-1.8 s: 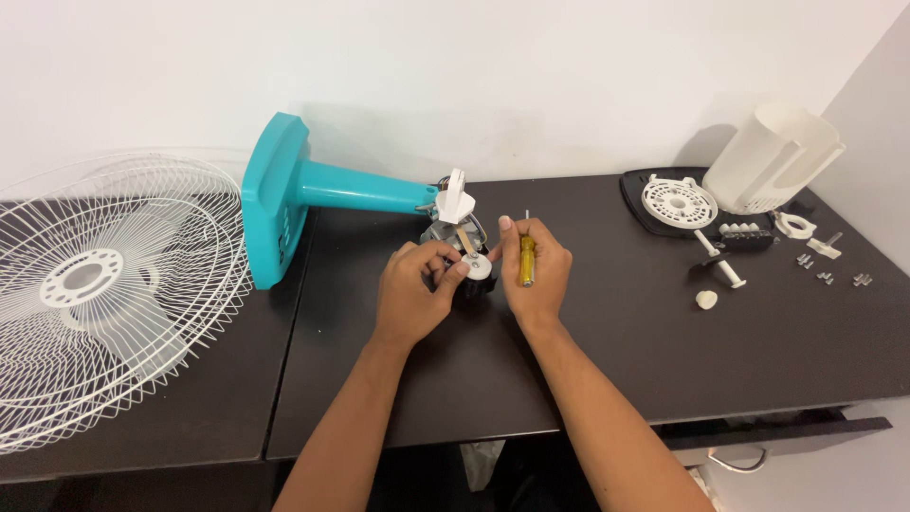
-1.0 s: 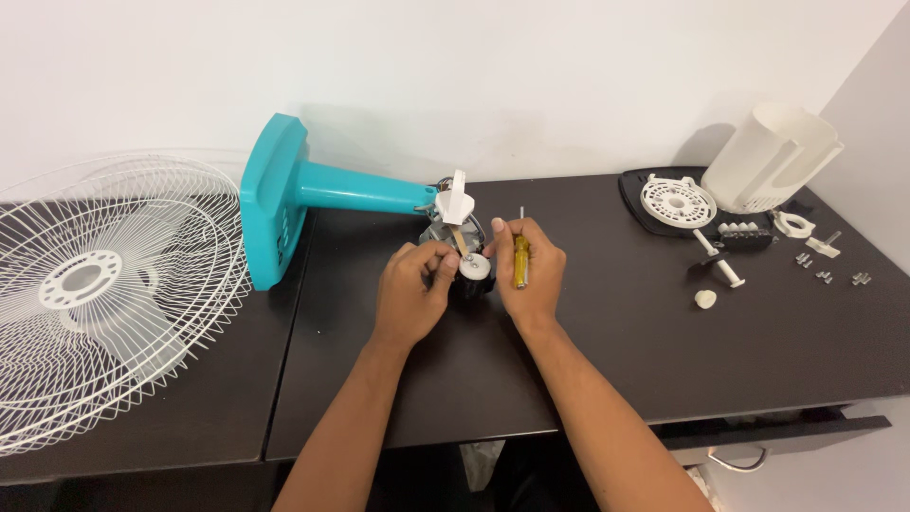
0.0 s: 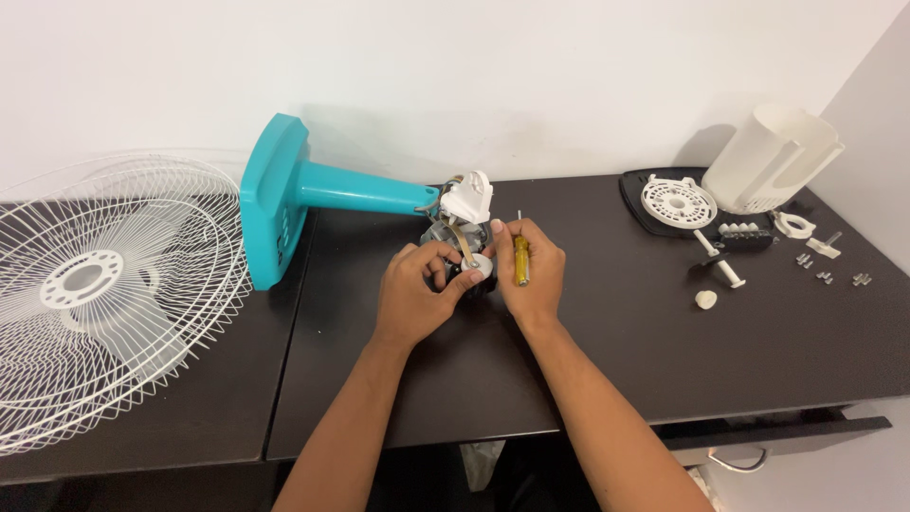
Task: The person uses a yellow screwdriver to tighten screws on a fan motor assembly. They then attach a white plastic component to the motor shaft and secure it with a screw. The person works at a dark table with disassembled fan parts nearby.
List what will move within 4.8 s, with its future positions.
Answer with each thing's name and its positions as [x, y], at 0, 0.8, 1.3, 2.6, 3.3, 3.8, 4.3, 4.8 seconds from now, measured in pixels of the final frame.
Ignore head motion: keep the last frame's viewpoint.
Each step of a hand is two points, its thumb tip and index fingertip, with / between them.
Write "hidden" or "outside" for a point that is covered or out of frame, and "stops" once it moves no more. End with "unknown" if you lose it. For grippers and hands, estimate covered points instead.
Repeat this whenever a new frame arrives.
yellow screwdriver: [522, 252] [518, 254] [523, 254] [793, 263] [777, 253] [776, 241] [747, 256] [742, 266]
left hand: [481, 275]/[457, 267] [472, 269]/[458, 265] [461, 254]/[453, 259] [732, 301]/[732, 256] [650, 270]/[641, 252] [630, 289]/[627, 280] [630, 285]/[627, 281] [641, 275]/[637, 267]
right hand: [497, 223]/[496, 241] [494, 224]/[493, 239] [501, 220]/[499, 235] [781, 264]/[788, 250] [773, 262]/[769, 258] [769, 254]/[777, 264] [752, 269]/[755, 258] [772, 282]/[775, 260]

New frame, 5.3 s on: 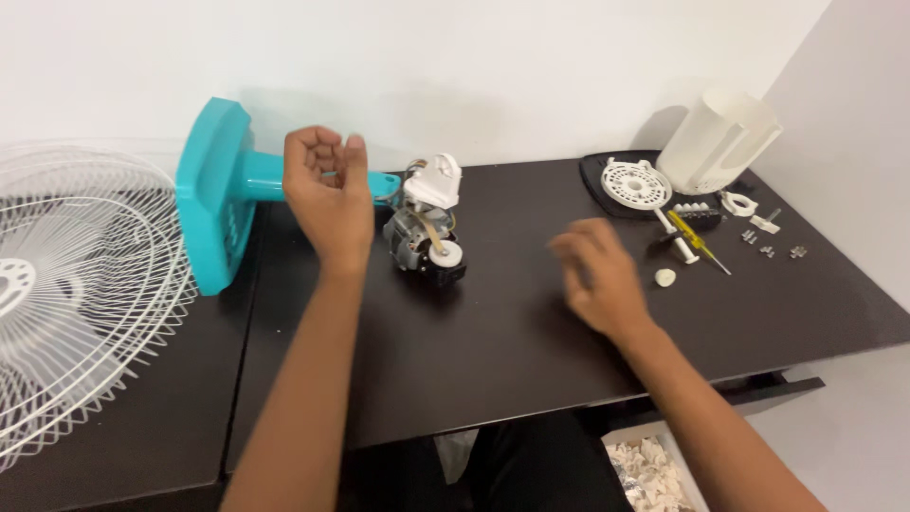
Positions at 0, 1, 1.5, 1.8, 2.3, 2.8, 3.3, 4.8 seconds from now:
metal fan motor assembly: [425, 235] [454, 231] [464, 233] [469, 227] [480, 227] [486, 246] [477, 253] [454, 255]
teal fan base stand: [239, 185] [239, 185] [239, 185] [239, 185] [273, 196] [243, 198] [253, 191] [253, 191]
left hand: [357, 137]/[339, 146] [427, 237]/[426, 222] [436, 242]/[391, 217] [423, 221]/[374, 218] [375, 204]/[365, 209] [345, 198]/[314, 198] [421, 220]/[423, 234] [392, 194]/[403, 184]
right hand: [561, 253]/[556, 243] [492, 244]/[486, 230] [479, 240]/[490, 222] [493, 221]/[486, 235] [513, 209]/[495, 234] [533, 205]/[508, 245] [519, 202]/[503, 237] [487, 224]/[483, 229]

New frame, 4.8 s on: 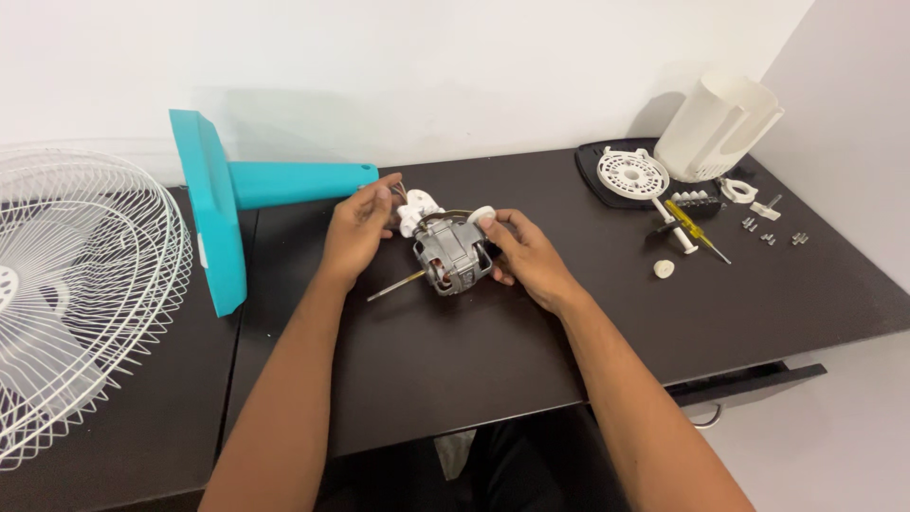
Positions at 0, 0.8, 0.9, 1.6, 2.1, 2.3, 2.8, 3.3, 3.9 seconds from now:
metal fan motor assembly: [451, 252] [435, 268] [436, 267] [433, 258] [417, 254] [414, 252] [406, 249] stops
white pin with black plate: [673, 226] [673, 226] [673, 226] [673, 226] [673, 226] [673, 226] [673, 226] [666, 210] [600, 209]
left hand: [386, 190]/[396, 179] [374, 188]/[390, 185] [372, 188]/[389, 187] [369, 192]/[373, 188] [388, 199]/[382, 194] [408, 186]/[402, 184] [586, 217]/[589, 209] [616, 252]/[621, 225] [574, 216]/[575, 210]
right hand: [484, 219]/[480, 225] [466, 235]/[465, 235] [467, 233]/[465, 231] [465, 278]/[460, 236] [445, 271]/[459, 234] [433, 274]/[459, 247] [563, 212]/[566, 205] [667, 245]/[664, 215] [609, 229]/[595, 209]

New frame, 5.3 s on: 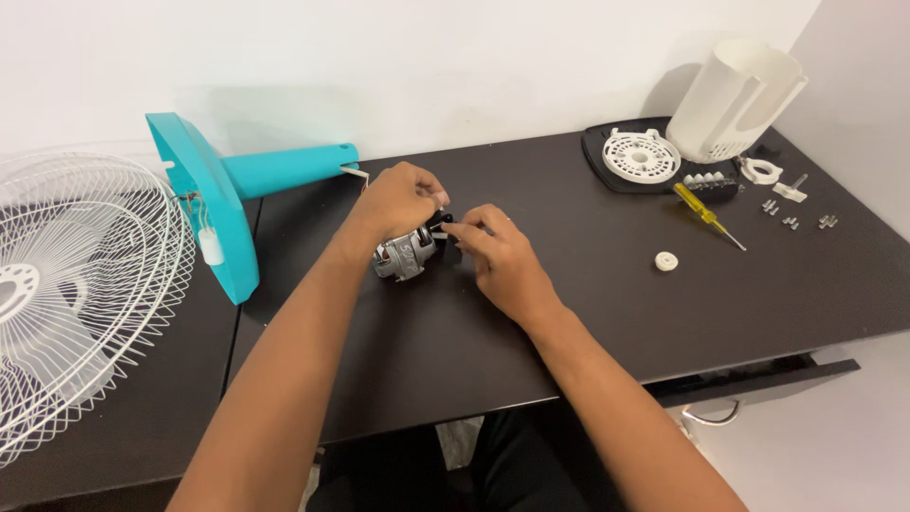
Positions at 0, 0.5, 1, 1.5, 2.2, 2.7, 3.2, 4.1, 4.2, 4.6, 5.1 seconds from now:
white pin with black plate: [448, 238] [459, 245] [459, 243] [476, 224] [466, 241] [471, 237] [459, 243] [455, 244] [460, 243] [469, 241] [466, 233]
left hand: [440, 201]/[440, 200] [439, 201]/[438, 199] [437, 202]/[438, 200] [435, 201]/[438, 200] [437, 201]/[437, 199] [437, 202]/[437, 200] [438, 200]/[436, 199] [471, 201]/[447, 207] [474, 212]/[455, 210] [465, 222]/[462, 216] [466, 192]/[449, 210]
right hand: [471, 242]/[446, 230] [460, 246]/[458, 215] [454, 248]/[457, 235] [472, 224]/[487, 215] [457, 240]/[482, 237] [459, 236]/[481, 235] [456, 236]/[482, 256] [456, 231]/[482, 253] [461, 228]/[484, 254] [470, 221]/[480, 257] [473, 217]/[480, 255]

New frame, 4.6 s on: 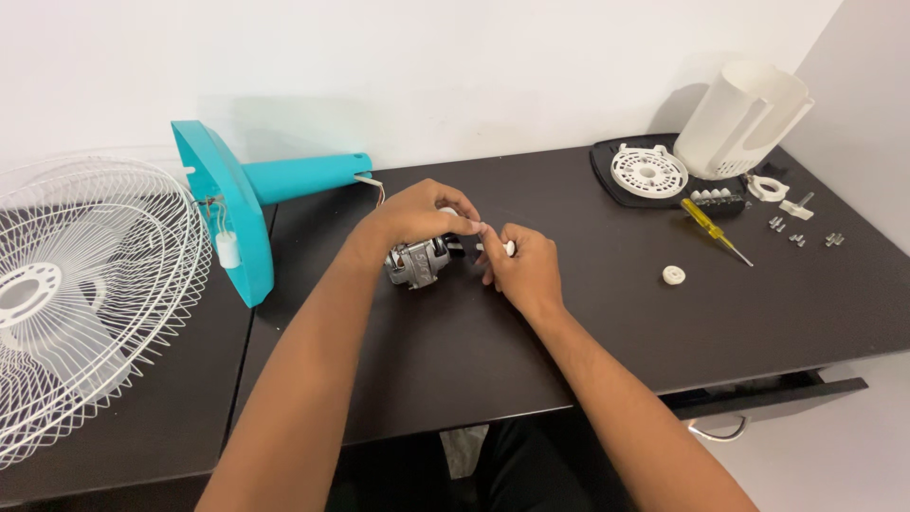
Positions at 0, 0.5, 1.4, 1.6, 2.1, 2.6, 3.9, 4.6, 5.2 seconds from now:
white pin with black plate: [482, 247] [480, 240] [507, 223] [517, 215] [541, 196] [528, 190] [516, 210] [507, 199] [505, 204]
small white gear: [673, 274] [673, 274] [673, 274] [673, 274] hidden hidden [495, 187] [467, 177] [484, 189]
left hand: [477, 229]/[473, 223] [478, 200]/[461, 217] [479, 177]/[458, 180] [597, 176]/[579, 172] [668, 286]/[683, 276] [533, 131]/[535, 135] [496, 190]/[502, 175] [467, 180]/[473, 159] [486, 194]/[490, 169]
right hand: [482, 228]/[491, 263] [486, 225]/[491, 261] [527, 210]/[512, 237] [546, 205]/[529, 225] [565, 197]/[536, 223] [520, 216]/[513, 217] [502, 220]/[516, 223] [510, 216]/[517, 208] [506, 218]/[513, 208]

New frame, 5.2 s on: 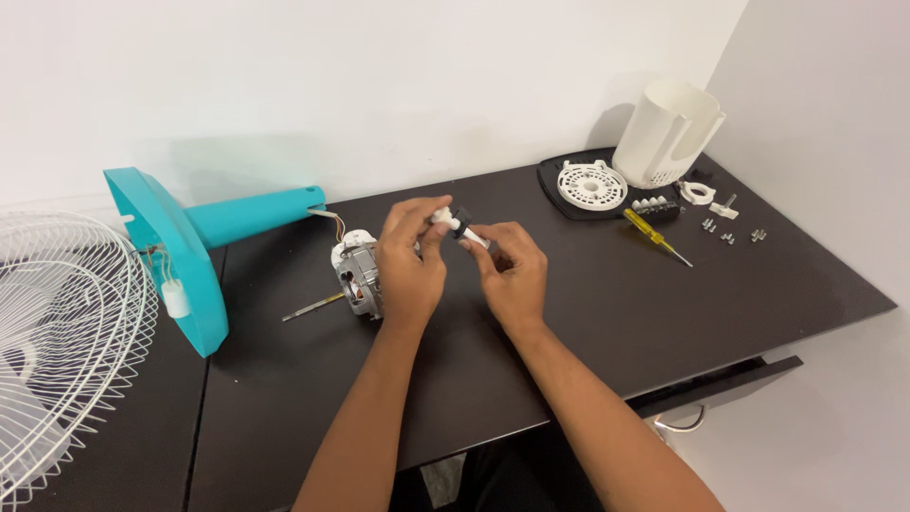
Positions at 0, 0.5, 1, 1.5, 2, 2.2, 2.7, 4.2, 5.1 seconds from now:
white pin with black plate: [464, 228] [464, 228] [451, 218] [450, 221] [480, 229] [487, 233] [478, 229] [475, 226] [467, 220]
small white gear: [442, 216] [457, 220] [443, 216] [438, 213] [471, 219] [479, 223] [472, 218] hidden [458, 214]
left hand: [444, 220]/[446, 196] [449, 221]/[447, 195] [461, 225]/[449, 204] [445, 220]/[440, 199] [485, 231]/[482, 209] [523, 276]/[487, 209] [512, 265]/[476, 209] [483, 243]/[469, 210] [476, 234]/[460, 205]
right hand: [466, 241]/[472, 231] [466, 241]/[472, 234] [469, 248]/[487, 210] [469, 244]/[487, 204] [505, 222]/[501, 223] [514, 221]/[507, 223] [506, 222]/[501, 218] [483, 228]/[487, 226] [484, 231]/[479, 216]

